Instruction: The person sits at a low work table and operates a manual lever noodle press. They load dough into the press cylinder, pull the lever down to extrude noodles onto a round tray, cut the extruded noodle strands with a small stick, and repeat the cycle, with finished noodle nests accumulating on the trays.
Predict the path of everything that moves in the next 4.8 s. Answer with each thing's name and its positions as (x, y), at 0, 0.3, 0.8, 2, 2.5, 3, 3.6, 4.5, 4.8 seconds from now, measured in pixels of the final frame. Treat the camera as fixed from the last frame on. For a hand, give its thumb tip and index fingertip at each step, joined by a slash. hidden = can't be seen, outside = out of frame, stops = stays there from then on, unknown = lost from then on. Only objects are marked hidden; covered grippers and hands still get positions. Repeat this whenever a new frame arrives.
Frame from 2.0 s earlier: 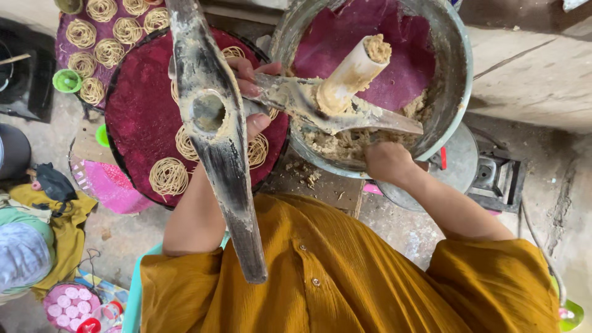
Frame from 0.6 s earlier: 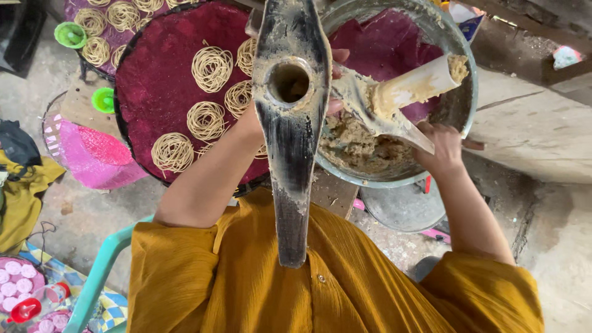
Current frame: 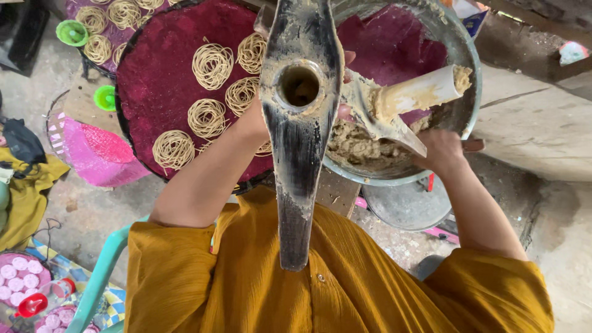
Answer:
dark wooden press handle with metal cylinder: (300, 88) (285, 89) (274, 93) (346, 111) (357, 83) (373, 97) (357, 69) (364, 85) (377, 96)
wooden press handle with white plunger: (379, 106) (373, 105) (368, 114) (341, 142) (333, 124) (341, 124) (343, 115) (345, 121) (352, 122)
dough spatula with wooden handle: (435, 146) (411, 158) (375, 160) (476, 119) (461, 135) (466, 125) (494, 119) (536, 108) (490, 113)
left hand: (341, 107)/(343, 63) (334, 110)/(335, 65) (326, 116)/(327, 74) (338, 115)/(348, 92) (337, 89)/(341, 77) (351, 91)/(354, 81) (353, 70)/(348, 61) (357, 80)/(354, 69) (372, 93)/(372, 73)
right hand: (416, 161)/(421, 150) (392, 156)/(381, 144) (354, 159)/(358, 160) (481, 135)/(487, 111) (441, 127)/(430, 120) (432, 127)/(431, 121) (478, 129)/(501, 124) (511, 108)/(537, 108) (435, 124)/(454, 110)

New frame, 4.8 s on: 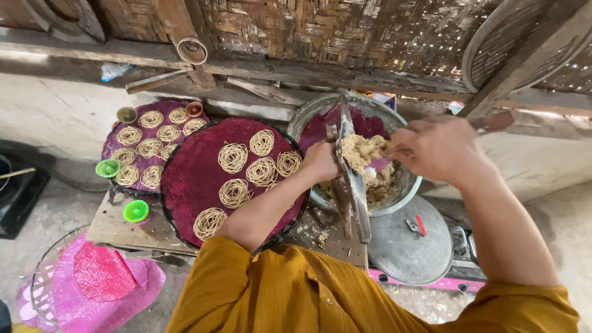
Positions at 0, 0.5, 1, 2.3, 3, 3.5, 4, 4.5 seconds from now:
dark wooden press handle with metal cylinder: (350, 162) (334, 151) (345, 160) (343, 135) (303, 125) (265, 166) (280, 212) (261, 202)
wooden press handle with white plunger: (339, 185) (333, 176) (339, 190) (346, 176) (324, 171) (334, 190) (310, 170) (286, 182)
dough spatula with wooden handle: (421, 139) (450, 129) (411, 146) (393, 164) (408, 179) (387, 208) (387, 208) hidden
left hand: (346, 160)/(341, 149) (332, 152)/(327, 144) (338, 157)/(335, 151) (344, 142)/(334, 131) (316, 133)/(317, 123) (281, 183)/(276, 139) (285, 215)/(279, 195) (259, 212)/(255, 200)
right hand: (394, 155)/(401, 144) (437, 130)/(449, 130) (379, 157)/(381, 153) (391, 168)/(398, 163) (412, 189)/(418, 185) (370, 184)/(320, 190) (329, 165)/(298, 176) (300, 229)/(295, 175)

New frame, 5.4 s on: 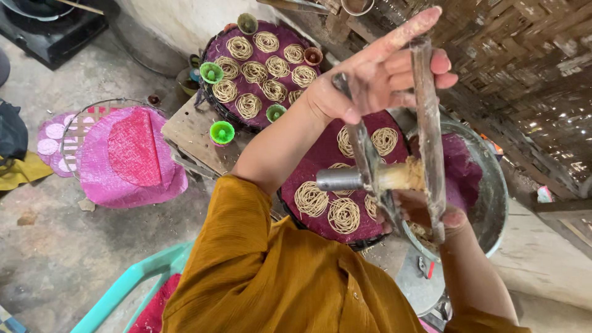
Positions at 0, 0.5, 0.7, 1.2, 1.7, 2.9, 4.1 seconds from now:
dark wooden press handle with metal cylinder: (366, 171) (343, 145) (359, 139) (350, 132) (345, 149) (311, 161) (330, 112)
wooden press handle with white plunger: (429, 157) (375, 132) (390, 128) (381, 122) (368, 144) (334, 149) (355, 102)
left hand: (352, 117)/(415, 23) (296, 29)/(327, 40) (305, 25)/(333, 38) (291, 12)/(317, 29) (299, 40)/(336, 48) (228, 40)/(271, 27) outside/(298, 1)
right hand: (458, 219)/(381, 191) (407, 175)/(377, 168) (423, 180)/(399, 161) (410, 181)/(395, 159) (391, 193)/(381, 175) (373, 197)/(356, 186) (388, 134)/(370, 153)

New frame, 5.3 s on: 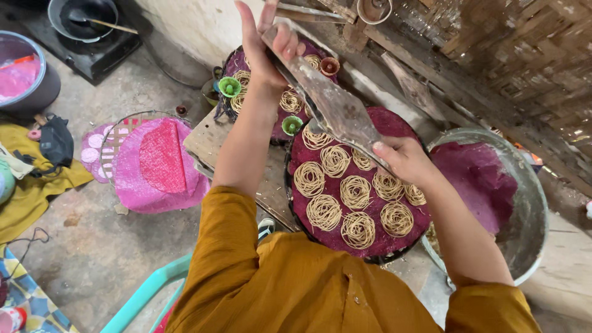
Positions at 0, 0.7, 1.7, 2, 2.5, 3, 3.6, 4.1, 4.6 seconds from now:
dark wooden press handle with metal cylinder: (316, 122) (361, 116) (372, 112) (355, 121) (371, 120) (496, 184) (486, 256) (522, 303) (492, 242)
wooden press handle with white plunger: (340, 111) (384, 102) (384, 94) (370, 112) (389, 114) (522, 185) (515, 246) outside (560, 325)
left hand: (237, 2)/outside outside/(333, 3) outside (280, 7)/outside outside (215, 125)/(249, 95) (472, 250)/(466, 243) (490, 289)/(491, 285) (492, 252)/(501, 225)
right hand: (377, 147)/(372, 148) (415, 141)/(410, 144) (413, 132)/(421, 123) (397, 145)/(400, 134) (411, 149)/(412, 142) (514, 237)/(472, 223) (530, 286)/(535, 260) outside/(582, 331) unknown

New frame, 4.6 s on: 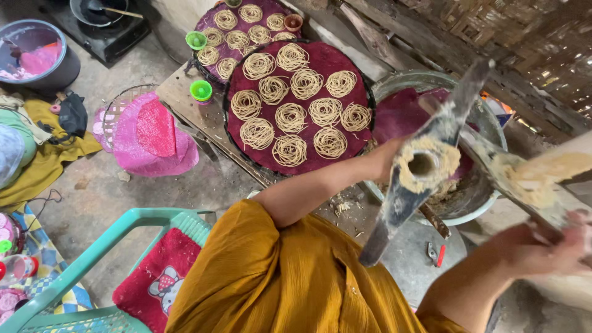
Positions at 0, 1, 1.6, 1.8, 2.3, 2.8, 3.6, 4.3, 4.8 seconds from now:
dark wooden press handle with metal cylinder: (423, 165) (263, 127) (318, 175) (318, 173) (321, 164) (318, 151) (435, 150) (416, 139) (427, 155)
wooden press handle with white plunger: (446, 209) (359, 170) (360, 189) (361, 186) (365, 176) (361, 171) (402, 177) (402, 176) (396, 183)
dough spatula with wooden handle: (429, 216) (447, 217) (450, 217) (432, 220) (404, 223) (423, 210) (553, 148) (553, 174) (532, 160)
left hand: (421, 173)/(432, 147) (276, 126)/(297, 100) (322, 149)/(341, 161) (315, 134)/(347, 159) (321, 137)/(347, 156) (329, 139)/(342, 142) (426, 156)/(425, 138) (407, 142)/(408, 132) (419, 155)/(415, 143)

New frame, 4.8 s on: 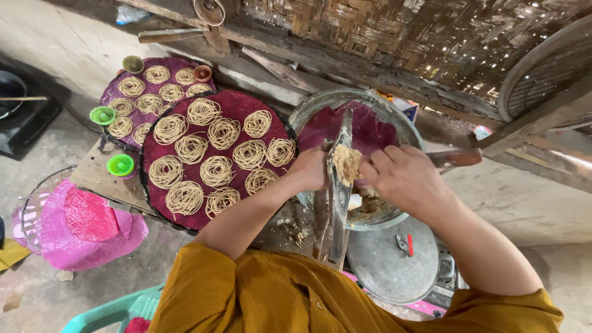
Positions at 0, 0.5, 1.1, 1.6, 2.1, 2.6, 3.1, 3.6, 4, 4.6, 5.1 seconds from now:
dark wooden press handle with metal cylinder: (341, 171) (327, 162) (319, 153) (341, 171) (325, 160) (328, 146) (339, 149) (340, 150) (334, 147) (291, 133) (305, 172)
wooden press handle with white plunger: (323, 205) (320, 197) (318, 195) (325, 200) (320, 204) (326, 188) (332, 195) (336, 203) (334, 203) (343, 206) (366, 155)
dough spatula with wooden handle: (407, 163) (430, 158) (444, 160) (411, 158) (409, 165) (391, 183) (394, 175) (397, 179) (400, 191) (403, 219) (403, 219)
left hand: (334, 174)/(329, 163) (320, 167)/(316, 157) (317, 160)/(314, 151) (338, 174)/(335, 160) (319, 162)/(316, 156) (324, 152)/(324, 146) (332, 157)/(331, 150) (336, 159)/(331, 149) (332, 157)/(330, 147) (296, 150)/(317, 114) (307, 181)/(301, 161)
right hand: (379, 174)/(372, 163) (419, 165)/(426, 153) (421, 161)/(431, 155) (398, 166)/(409, 161) (400, 168)/(398, 164) (392, 187)/(397, 186) (390, 184)/(398, 182) (392, 189)/(398, 187) (398, 199)/(402, 196) (379, 223)/(335, 205) (353, 205)/(387, 156)

